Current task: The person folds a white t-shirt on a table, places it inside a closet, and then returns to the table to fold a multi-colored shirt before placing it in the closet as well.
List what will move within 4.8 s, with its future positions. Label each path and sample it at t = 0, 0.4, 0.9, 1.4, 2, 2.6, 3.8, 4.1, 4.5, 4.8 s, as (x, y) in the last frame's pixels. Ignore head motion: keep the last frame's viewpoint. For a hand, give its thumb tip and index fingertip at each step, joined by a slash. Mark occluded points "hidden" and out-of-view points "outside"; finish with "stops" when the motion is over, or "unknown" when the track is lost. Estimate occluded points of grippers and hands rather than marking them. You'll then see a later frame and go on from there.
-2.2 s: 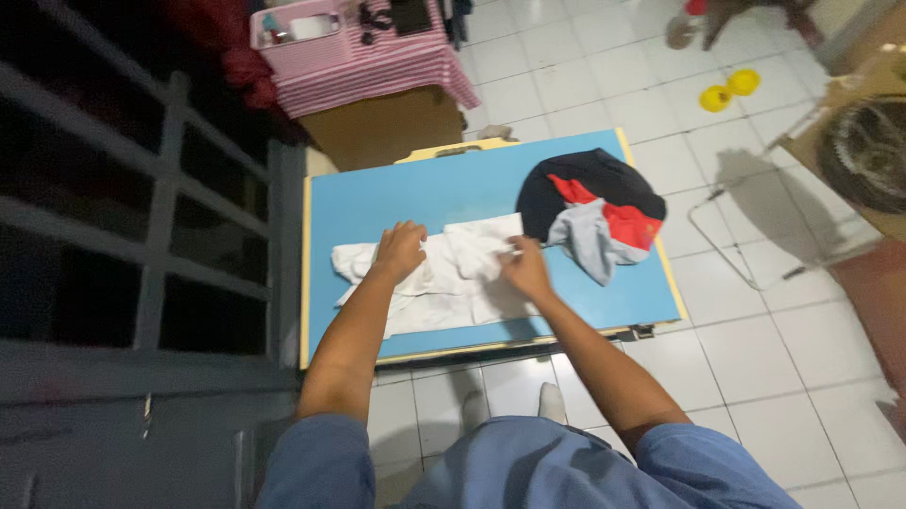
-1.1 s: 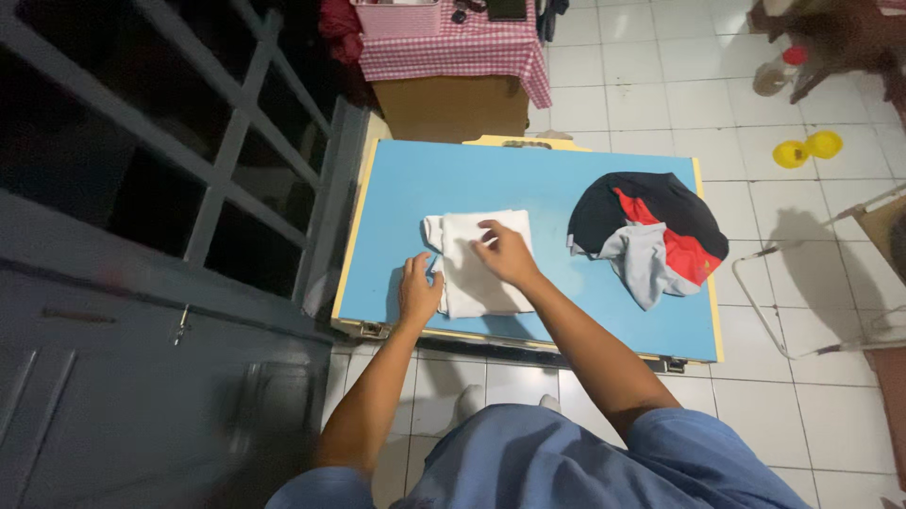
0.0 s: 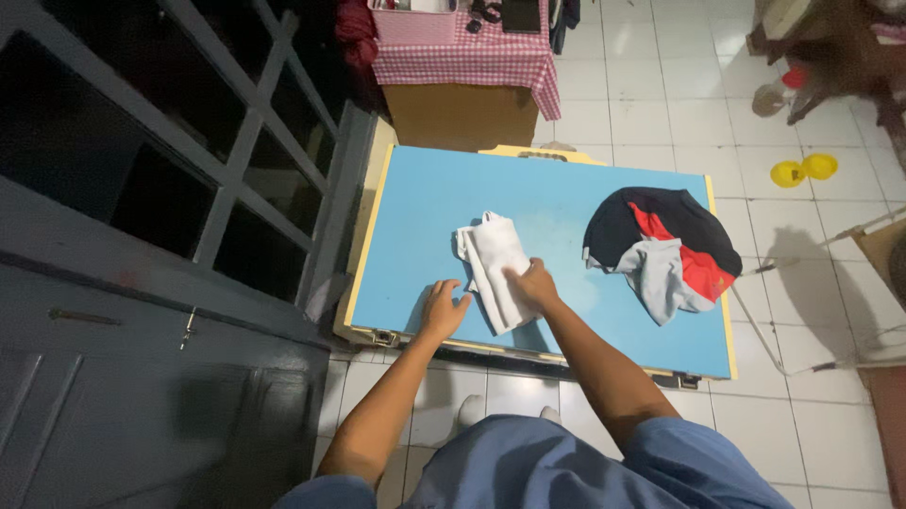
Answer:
white t-shirt: (497, 269) (477, 271) (441, 289) (449, 287) (399, 324) outside outside outside hidden hidden
left hand: (468, 296)/(458, 282) (464, 283)/(456, 278) (427, 276)/(447, 276) (450, 281)/(453, 271) (399, 316)/(397, 307) outside outside outside unknown
right hand: (504, 271)/(533, 260) (477, 281)/(484, 264) (440, 296)/(452, 271) (449, 302)/(477, 264) (411, 337)/(402, 286) outside outside outside unknown

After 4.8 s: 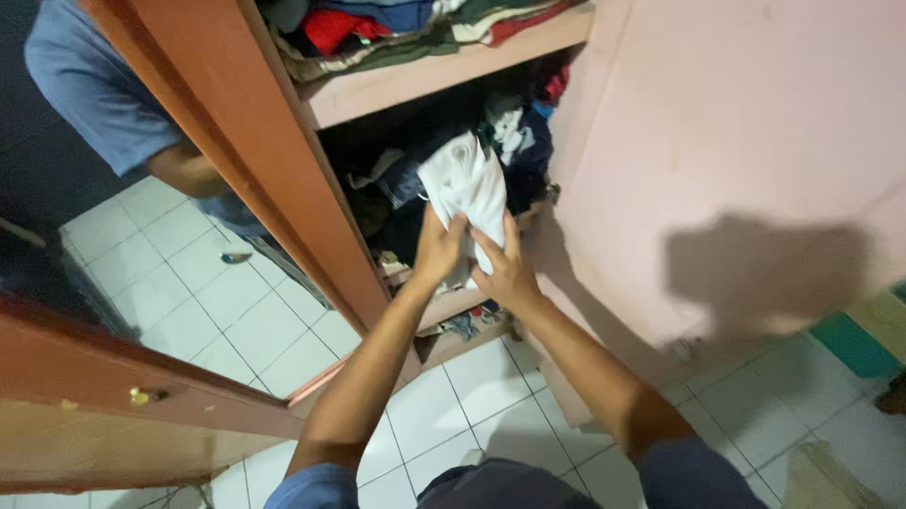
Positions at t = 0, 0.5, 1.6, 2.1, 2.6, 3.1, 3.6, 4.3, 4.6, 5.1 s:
white t-shirt: (466, 191) hidden (387, 119) (387, 119) hidden hidden hidden hidden hidden hidden
left hand: (460, 216)/(453, 190) (414, 115)/(396, 113) (481, 209)/(468, 173) (606, 318)/(610, 276) (691, 475)/(740, 447) outside outside unknown
right hand: (477, 265)/(473, 228) (394, 114)/(392, 84) (487, 216)/(486, 180) (594, 321)/(605, 284) (685, 468)/(750, 458) outside outside unknown

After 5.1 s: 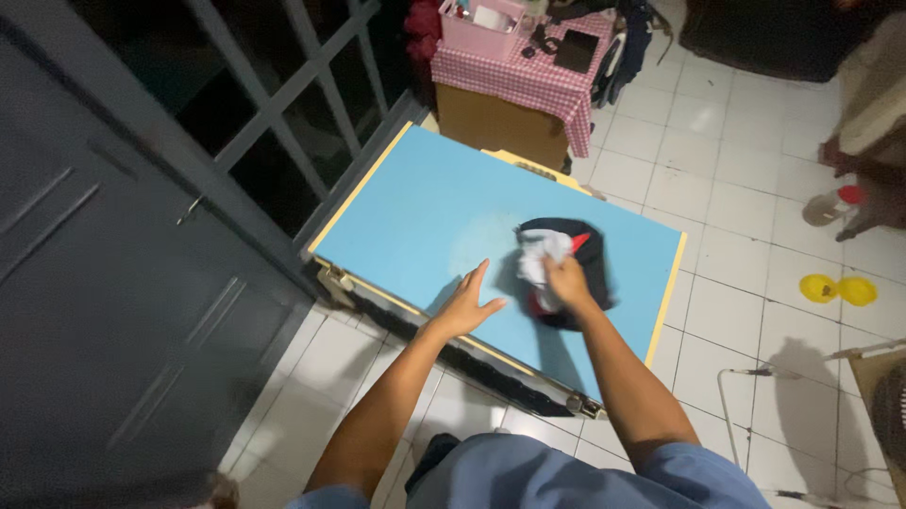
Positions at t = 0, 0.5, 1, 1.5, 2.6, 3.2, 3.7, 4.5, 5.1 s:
navy, red and gray shirt: (561, 266) (470, 231) (496, 217) (517, 235) (568, 247) (502, 238) (492, 244) (470, 229) (465, 231)
left hand: (500, 301)/(482, 260) (466, 180)/(474, 173) (455, 174)/(444, 164) (496, 189)/(492, 193) (457, 221)/(474, 211) (373, 219)/(376, 216) (453, 276)/(438, 251) (506, 259)/(507, 251) (503, 256)/(497, 258)
right hand: (542, 254)/(550, 262) (473, 229)/(480, 226) (567, 184)/(554, 177) (581, 188)/(567, 188) (722, 202)/(711, 183) (551, 268)/(550, 240) (550, 267)/(550, 279) (513, 271)/(515, 276) (506, 260)/(508, 264)

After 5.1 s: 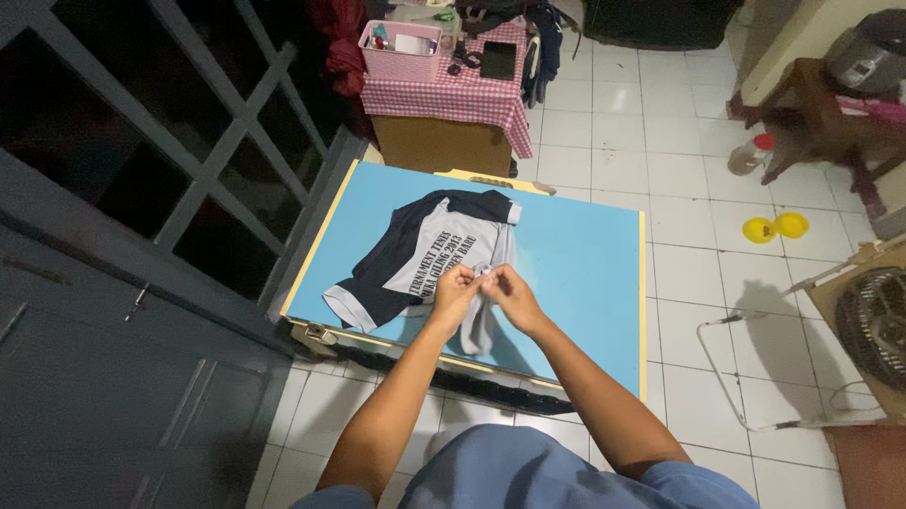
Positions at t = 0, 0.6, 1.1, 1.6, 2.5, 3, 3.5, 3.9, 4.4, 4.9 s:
navy, red and gray shirt: (439, 260) (454, 268) (456, 272) (464, 278) (471, 281) (499, 258) (472, 281) (477, 294) (483, 291) (475, 281)
left hand: (484, 277)/(478, 280) (417, 261)/(413, 262) (473, 245)/(471, 237) (492, 248)/(495, 257) (460, 258)/(449, 240) (454, 207)/(456, 215) (466, 193)/(464, 209) (478, 260)/(466, 252) (485, 233)/(485, 231) (461, 204)/(453, 200)
right hand: (488, 281)/(491, 284) (545, 235)/(538, 240) (521, 236)/(521, 237) (569, 204)/(575, 197) (497, 205)/(476, 203) (565, 217)/(586, 203) (474, 248)/(475, 249) (498, 183)/(493, 191) (515, 184)/(508, 194) (501, 206)/(495, 218)

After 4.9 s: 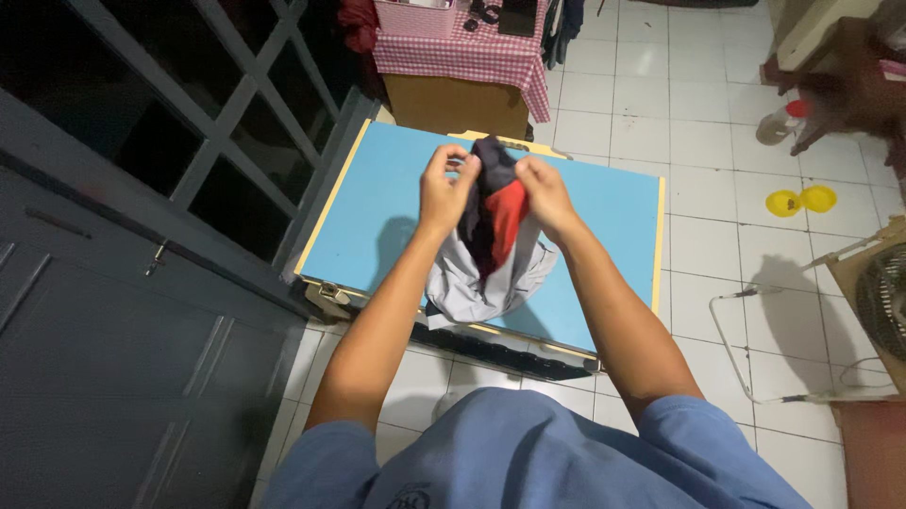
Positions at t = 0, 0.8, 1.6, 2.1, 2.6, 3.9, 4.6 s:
navy, red and gray shirt: (488, 240) (500, 225) (482, 237) (470, 249) (488, 250) (479, 254) (492, 251)
left hand: (477, 160)/(468, 156) (435, 191)/(471, 204) (449, 167)/(498, 172) (422, 189)/(466, 187) (457, 197)/(502, 205) (438, 200)/(483, 200) (461, 182)/(506, 190)
right hand: (518, 164)/(511, 177) (560, 144)/(546, 149) (490, 218)/(480, 213) (473, 248)/(461, 238) (471, 239)/(464, 239) (516, 223)/(489, 233) (540, 185)/(556, 164)

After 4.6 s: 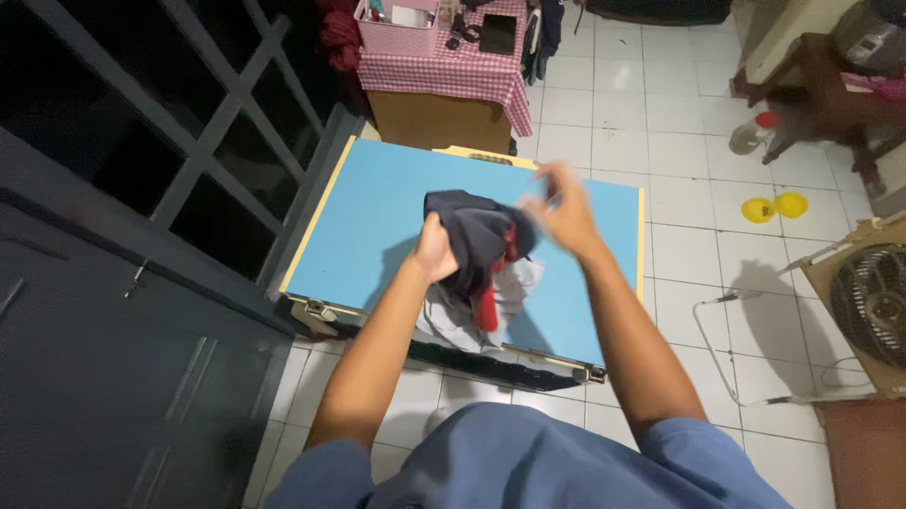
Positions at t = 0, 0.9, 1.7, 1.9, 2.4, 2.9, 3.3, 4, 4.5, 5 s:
navy, red and gray shirt: (478, 266) (479, 263) (470, 257) (462, 263) (469, 262) (454, 244) (465, 260) (474, 270) (472, 269) (465, 261)
left hand: (446, 199)/(490, 206) (460, 207)/(471, 214) (426, 222)/(469, 199) (429, 214)/(427, 205) (459, 200)/(448, 189) (423, 170)/(416, 162) (448, 215)/(444, 213) (444, 198)/(478, 227) (444, 207)/(461, 213) (417, 188)/(408, 183)
right hand: (523, 201)/(538, 180) (507, 178)/(511, 165) (451, 262)/(444, 253) (467, 239)/(459, 226) (456, 173)/(456, 165) (472, 218)/(462, 208) (470, 207)/(461, 202) (472, 211)/(462, 213) (472, 219)/(462, 216) (487, 238)/(485, 215)

